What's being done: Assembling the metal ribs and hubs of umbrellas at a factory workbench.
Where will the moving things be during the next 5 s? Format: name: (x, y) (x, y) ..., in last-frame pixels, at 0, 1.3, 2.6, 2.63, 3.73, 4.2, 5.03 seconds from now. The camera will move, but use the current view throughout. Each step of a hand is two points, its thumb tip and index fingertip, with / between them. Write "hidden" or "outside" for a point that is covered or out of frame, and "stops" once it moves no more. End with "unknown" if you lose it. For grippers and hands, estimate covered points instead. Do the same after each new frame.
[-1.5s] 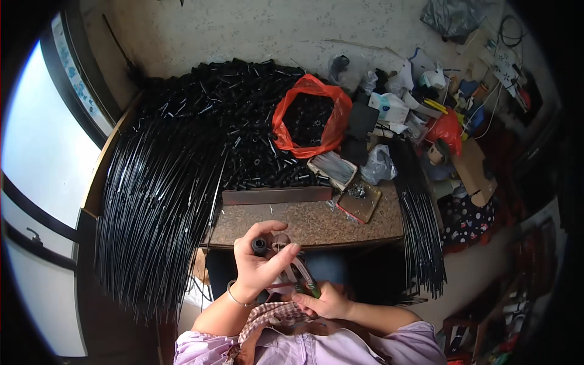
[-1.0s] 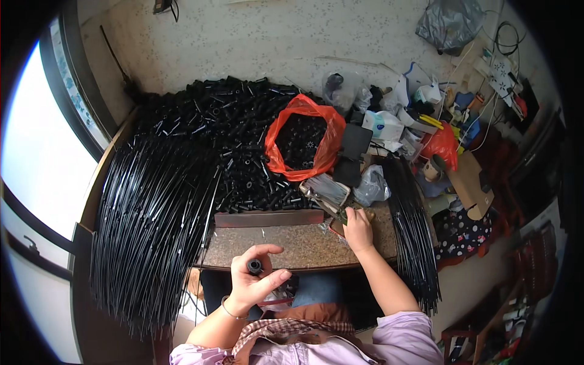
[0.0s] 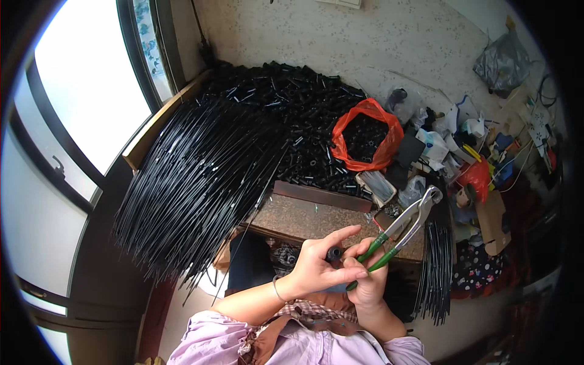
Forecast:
green-handled pliers: (400, 234) (346, 254) (337, 254) (339, 250) (359, 230) stops
black umbrella rib assembly with hub: (333, 255) (308, 230) (297, 225) (298, 223) (348, 211) (438, 242) hidden
left hand: (363, 273)/(356, 223) (336, 232)/(324, 220) (331, 228)/(322, 211) (329, 225)/(320, 206) (290, 188)/(270, 115) (303, 224)/(304, 202) (204, 192)/(195, 176)
right hand: (354, 265)/(362, 248) (357, 282)/(353, 259) (338, 274)/(337, 253) (339, 272)/(337, 252) (363, 271)/(376, 235) (426, 240)/(437, 229) (387, 229)/(402, 200)

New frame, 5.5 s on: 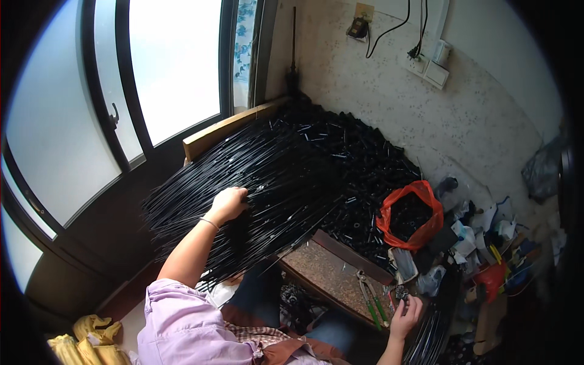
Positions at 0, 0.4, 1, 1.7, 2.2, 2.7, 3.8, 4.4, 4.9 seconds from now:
bundle of black umbrella ribs: (248, 193) (248, 184) (331, 135) (385, 242) (370, 296) (341, 290) (343, 283) (359, 271) (365, 265)
left hand: (246, 205)/(243, 199) (246, 196)/(244, 193) (346, 140)/(339, 142) (398, 238)/(401, 239) (364, 310)/(370, 309) (334, 305)/(347, 295) (336, 307)/(352, 299) (367, 307)/(375, 303) (370, 295)/(378, 290)
right hand: (398, 305)/(408, 297) (366, 306)/(367, 301) (370, 305)/(370, 300) (351, 293)/(376, 275) (384, 293)/(355, 283) (418, 265)/(384, 258) (343, 300)/(341, 287) (394, 260)/(388, 253) (405, 266)/(406, 264)

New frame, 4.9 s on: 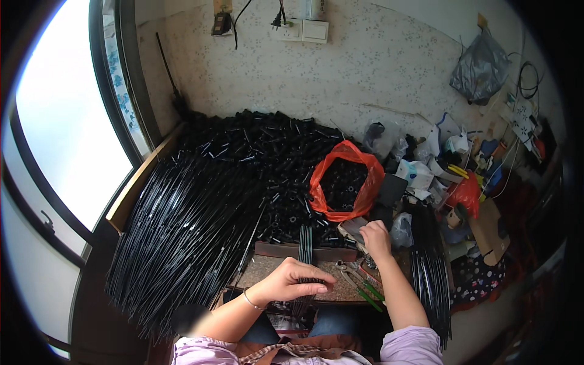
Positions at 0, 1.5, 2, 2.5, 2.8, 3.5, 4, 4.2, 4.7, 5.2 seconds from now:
bundle of black umbrella ribs: (305, 265) (299, 277) (299, 278) (299, 278) (304, 275) (298, 291) stops
thin metal tie wire: hidden (341, 285) (336, 287) (326, 283) (312, 305) hidden hidden hidden hidden hidden
thin metal tie wire: hidden hidden hidden hidden hidden hidden (321, 238) (314, 246) (308, 245) (317, 246)
left hand: (325, 292)/(332, 283) (332, 295)/(336, 283) (335, 306)/(340, 291) (333, 304)/(340, 287) (312, 305)/(318, 274) (292, 311)/(305, 287) (289, 315)/(304, 286) unknown
right hand: (362, 232)/(362, 230) (355, 293)/(347, 287) (344, 294)/(338, 287) (333, 294)/(328, 284) (334, 307)/(323, 302) (359, 228)/(359, 226) (332, 241)/(330, 238) (324, 248)/(319, 246) (319, 247)/(314, 244) (332, 249)/(331, 246)

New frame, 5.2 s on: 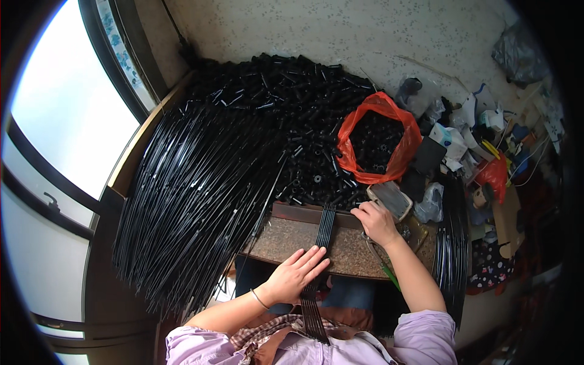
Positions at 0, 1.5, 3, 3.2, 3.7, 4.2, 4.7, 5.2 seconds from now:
bundle of black umbrella ribs: (317, 265) (316, 269) (315, 272) (319, 264) (322, 283) (368, 258) (372, 265) (321, 288)
left hand: (307, 291)/(328, 259) (302, 297)/(326, 265) (301, 301)/(326, 263) (313, 305)/(329, 264) (320, 308)/(330, 270) (327, 283)/(323, 277) (347, 297)/(374, 301) (339, 260)/(348, 257)
right hand: (359, 217)/(357, 213) (359, 210)/(356, 206) (353, 216)/(350, 212) (341, 212)/(341, 205) (348, 329)/(329, 315) (419, 351)/(424, 289) (446, 226)/(428, 217) (325, 281)/(311, 275)

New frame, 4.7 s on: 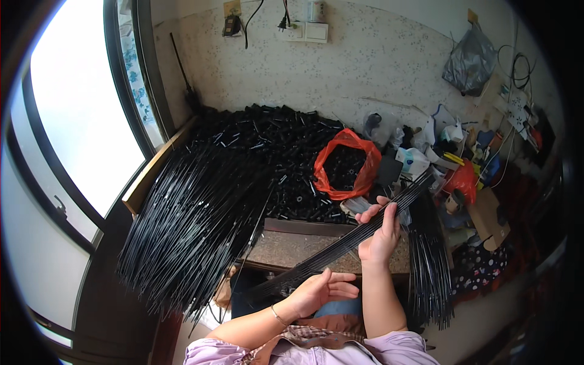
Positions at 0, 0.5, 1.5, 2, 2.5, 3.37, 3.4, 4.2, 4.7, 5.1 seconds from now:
bundle of black umbrella ribs: (345, 244) (308, 272) (308, 288) (312, 301) (311, 305) (304, 313) stops
black plastic umbrella hub: hidden hidden (293, 160) (286, 204) (279, 252) (277, 271) (278, 272) (278, 275) (290, 273) (280, 270)
left hand: (329, 269)/(354, 278) (319, 240)/(326, 239) (300, 166)/(297, 155) (294, 203)/(289, 201) (294, 253)/(293, 253) (296, 275)/(299, 265) (298, 276)/(300, 264) (299, 278)/(299, 266) (299, 276)/(297, 267) (295, 279)/(294, 271)
right hand: (398, 205)/(382, 201) (311, 271)/(300, 268) (306, 270)/(298, 268) (324, 267)/(318, 269) (323, 270)/(320, 268) (306, 275)/(310, 270) (306, 274)/(309, 270) (308, 274)/(311, 269) (307, 275)/(308, 275) (305, 279)/(296, 278)

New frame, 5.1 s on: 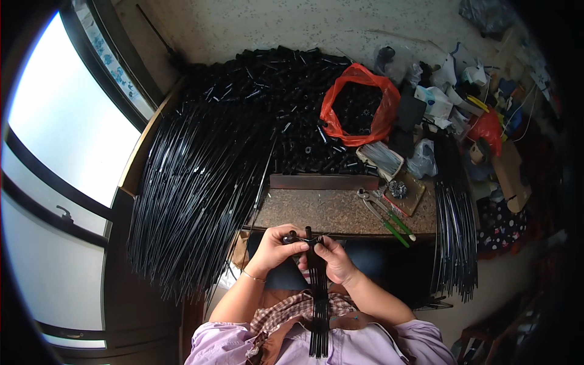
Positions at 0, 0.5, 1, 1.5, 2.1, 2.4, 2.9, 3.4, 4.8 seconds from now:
bundle of black umbrella ribs: (318, 285) (319, 289) (323, 285) (320, 291) (322, 289) (319, 291) (316, 290) (339, 254) (316, 258)
black plastic umbrella hub: (289, 238) hidden hidden hidden hidden (304, 251) hidden hidden hidden
black plastic umbrella hub: (308, 235) (294, 251) (319, 218) (312, 220) (310, 226) (325, 231) (339, 244) (358, 209) (322, 223)
left hand: (307, 248)/(306, 239) (302, 262)/(301, 253) (319, 219)/(332, 212) (317, 229)/(318, 217) (317, 235)/(313, 231) (325, 267)/(324, 239) (321, 263)/(324, 253) (291, 253)/(314, 211) (320, 249)/(322, 226)
right hand: (318, 247)/(309, 246) (314, 260)/(305, 259) (325, 248)/(321, 246) (323, 250)/(316, 248) (322, 255)/(311, 247) (328, 252)/(322, 245) (339, 262)/(320, 250) (349, 238)/(343, 235) (322, 247)/(327, 238)

